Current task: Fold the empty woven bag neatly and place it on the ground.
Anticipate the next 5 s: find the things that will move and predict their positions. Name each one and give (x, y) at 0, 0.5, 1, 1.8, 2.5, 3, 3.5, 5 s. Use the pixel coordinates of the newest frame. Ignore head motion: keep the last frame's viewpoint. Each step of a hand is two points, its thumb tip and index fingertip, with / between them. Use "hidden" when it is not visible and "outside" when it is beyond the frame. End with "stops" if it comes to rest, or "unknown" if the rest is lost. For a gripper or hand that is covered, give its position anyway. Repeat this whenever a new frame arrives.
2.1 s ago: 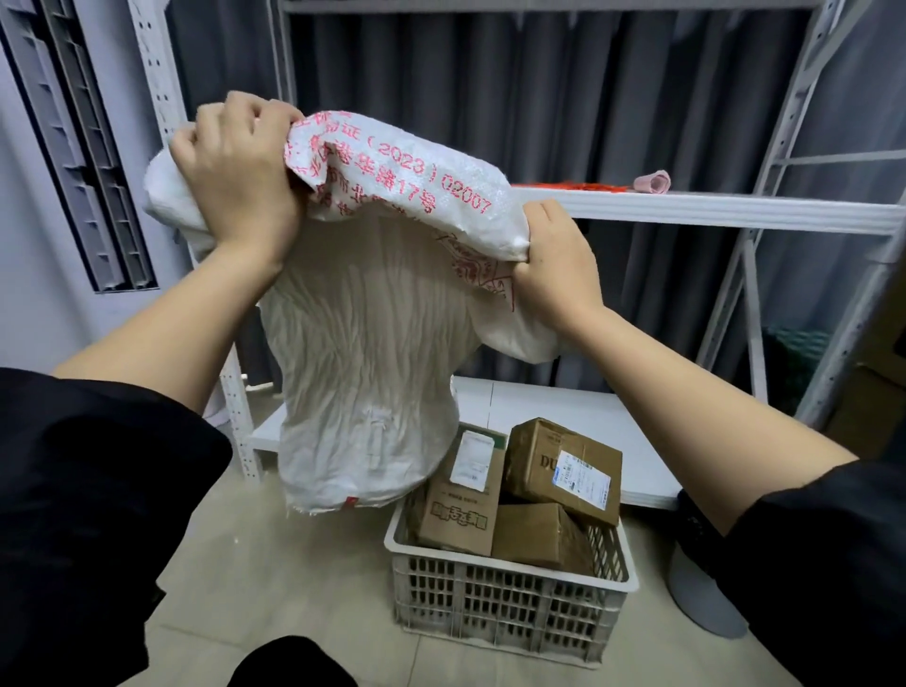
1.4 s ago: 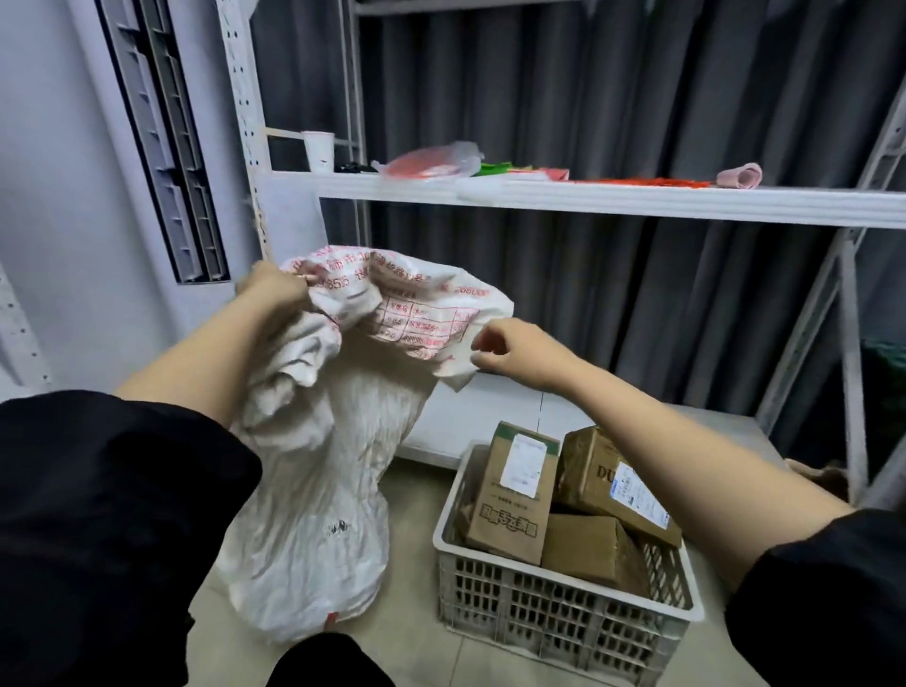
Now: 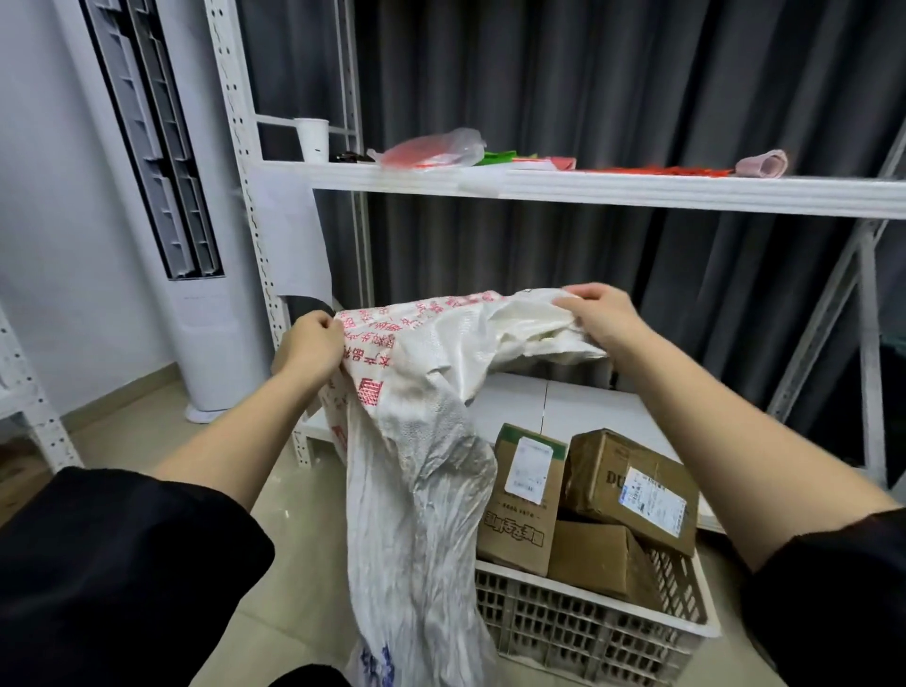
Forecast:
white woven bag with red and blue print: (422, 453) (389, 455) (349, 440) (456, 438) (415, 431) (373, 467) (399, 486) (278, 405)
left hand: (333, 318)/(342, 337) (287, 298)/(302, 316) (328, 300)/(343, 320) (315, 412)/(295, 437) (221, 291)/(237, 294) (199, 321)/(184, 322) (265, 361)/(272, 374) (103, 298)/(52, 237)
right hand: (553, 304)/(552, 297) (527, 338)/(538, 308) (408, 334)/(432, 358) (563, 308)/(565, 307) (502, 338)/(520, 336) (512, 311)/(521, 308) (524, 344)/(522, 363) (419, 311)/(427, 264)

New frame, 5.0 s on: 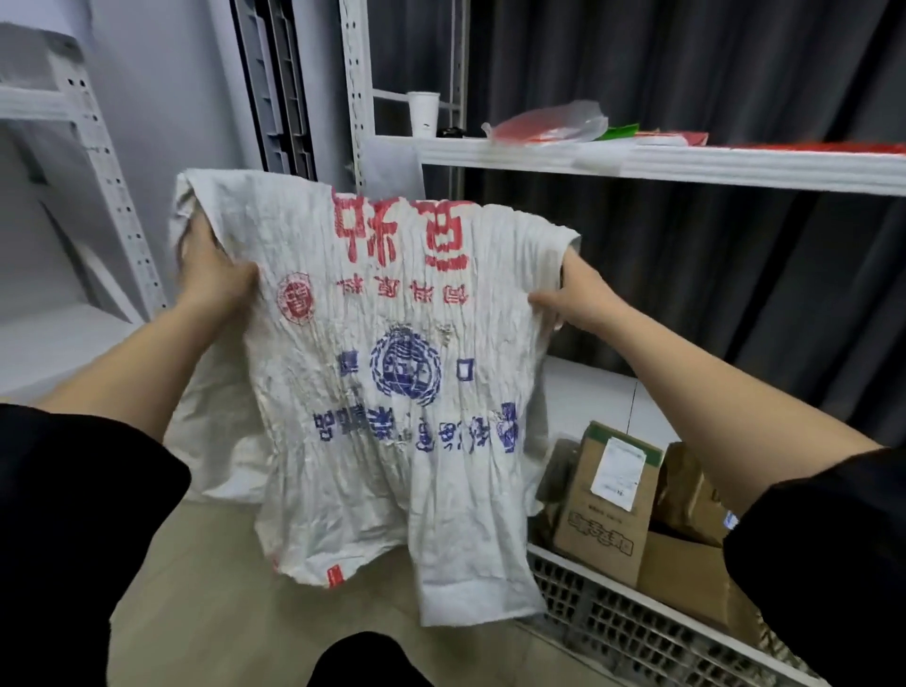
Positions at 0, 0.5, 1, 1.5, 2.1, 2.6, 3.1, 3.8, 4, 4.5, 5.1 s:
white woven bag with red and blue print: (389, 375) (392, 405) (392, 407) (388, 406) (397, 407) (416, 433) (423, 387) (442, 388) (468, 408) (455, 405) (546, 334)
left hand: (251, 261)/(215, 202) (184, 315)/(182, 301) (239, 318)/(249, 299) (206, 314)/(197, 280) (366, 293)/(315, 221) (439, 286)/(381, 231) (398, 235)/(363, 212) (414, 239)/(367, 217) (473, 258)/(442, 227) (515, 295)/(518, 249) (490, 502)/(489, 473)
right hand: (533, 294)/(545, 246) (582, 320)/(568, 297) (562, 317)/(553, 319) (587, 295)/(584, 274) (468, 282)/(500, 201) (420, 260)/(396, 236) (455, 440)/(451, 373) (423, 313)/(456, 247) (443, 292)/(469, 241) (516, 285)/(524, 262) (596, 242)/(610, 219)

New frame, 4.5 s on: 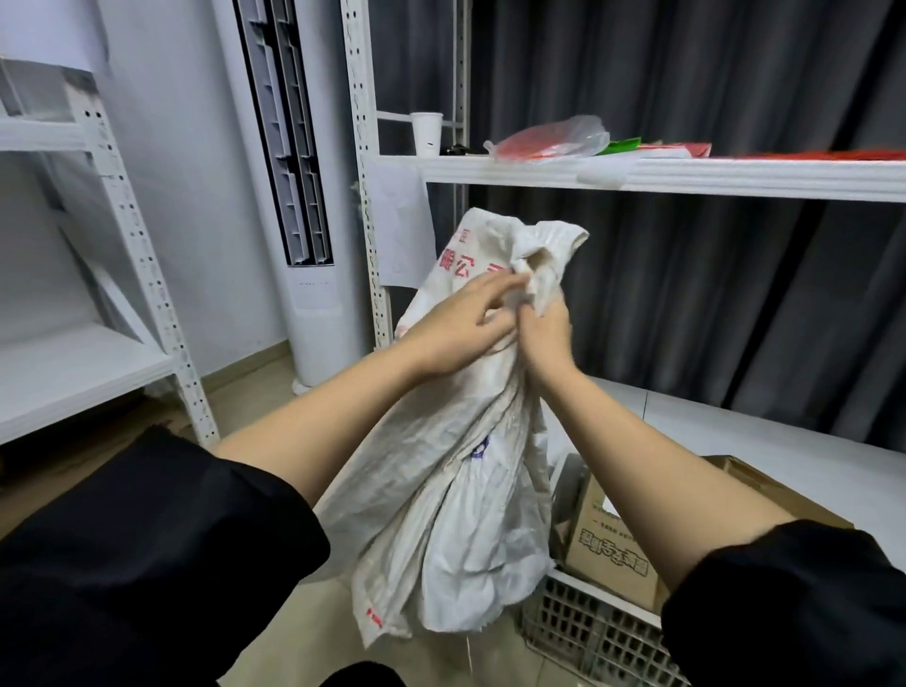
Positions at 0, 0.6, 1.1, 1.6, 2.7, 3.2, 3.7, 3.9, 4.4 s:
white woven bag with red and blue print: (460, 425) (551, 351) (539, 384) (549, 419) (590, 441) (560, 441) (526, 428) (549, 418) (493, 420)
left hand: (517, 314)/(520, 267) (498, 523)/(497, 493) (443, 377)/(396, 338) (446, 296)/(478, 317) (471, 255)/(462, 260) (471, 289)/(416, 219) (444, 309)/(425, 300) (459, 398)/(455, 374) (423, 329)/(421, 318)
right hand: (519, 302)/(527, 279) (599, 258)/(612, 234) (617, 257)/(606, 249) (636, 273)/(625, 287) (639, 239)/(628, 248) (632, 248)/(609, 267) (665, 247)/(644, 257) (660, 243)/(642, 273) (585, 342)/(562, 346)

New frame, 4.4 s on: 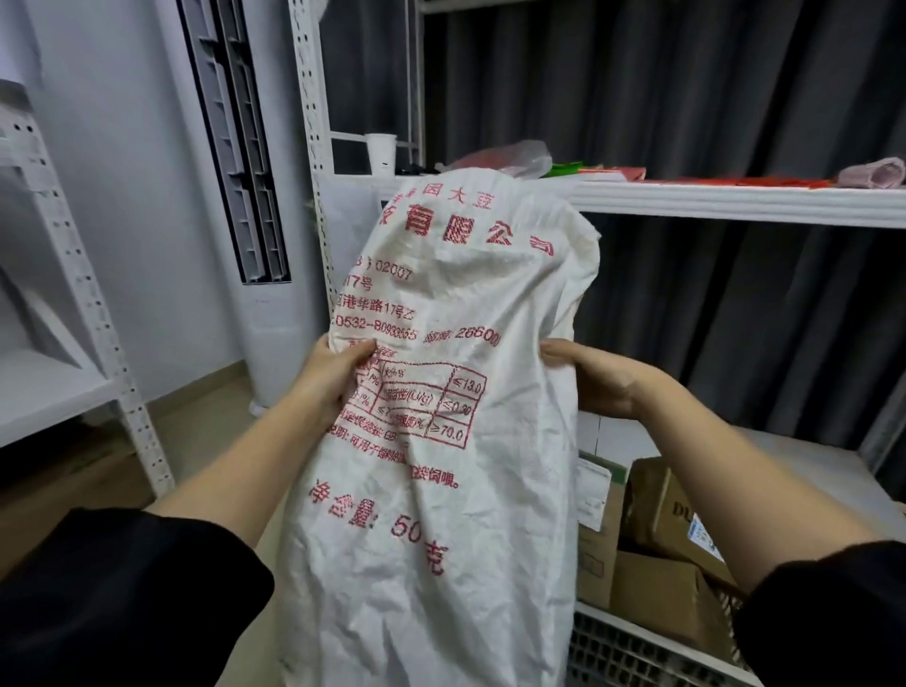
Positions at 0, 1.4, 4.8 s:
white woven bag with red and blue print: (446, 432) (482, 492) (450, 414)
left hand: (376, 345)/(374, 335) (348, 371)/(302, 351) (326, 388)/(321, 369)
right hand: (528, 353)/(510, 358) (552, 367)/(570, 365) (568, 351)/(518, 382)

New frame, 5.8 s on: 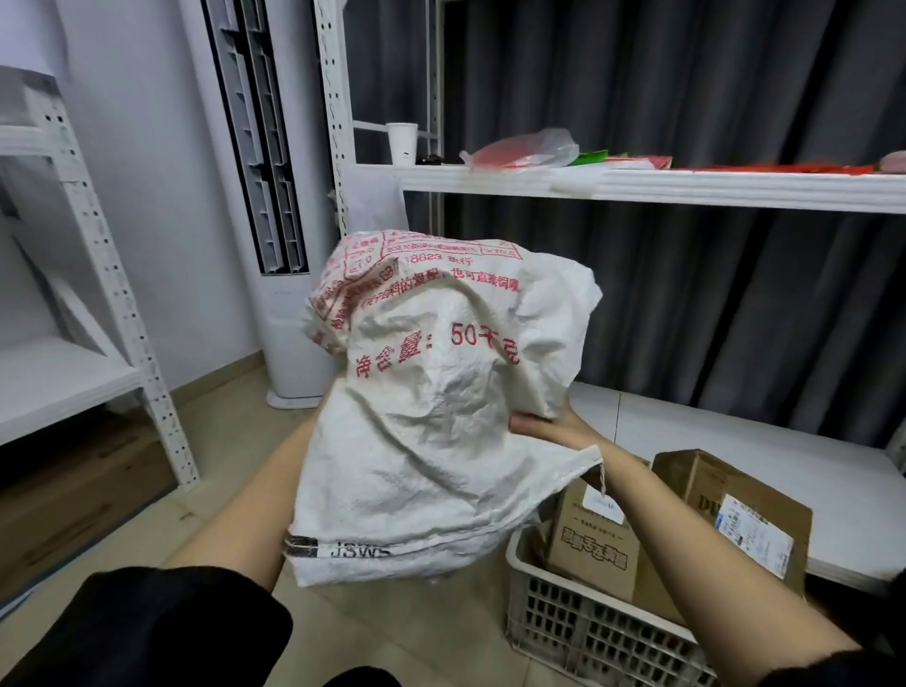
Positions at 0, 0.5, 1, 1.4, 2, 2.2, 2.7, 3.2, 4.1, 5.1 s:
white woven bag with red and blue print: (452, 383) (459, 384) (469, 370) (444, 382) (402, 499) (401, 522) (414, 562) (406, 579) (394, 568) (392, 548)

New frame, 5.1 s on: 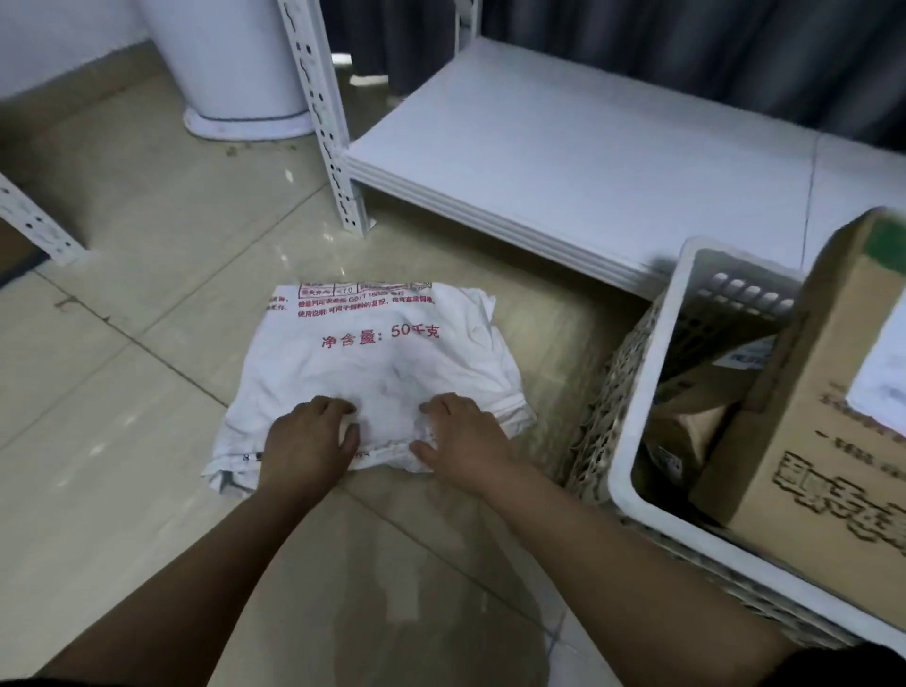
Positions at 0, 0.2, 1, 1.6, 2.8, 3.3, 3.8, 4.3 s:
left hand: (356, 421)/(346, 414) (392, 388)/(384, 385) unknown
right hand: (411, 437)/(421, 397) (448, 417)/(448, 411) unknown

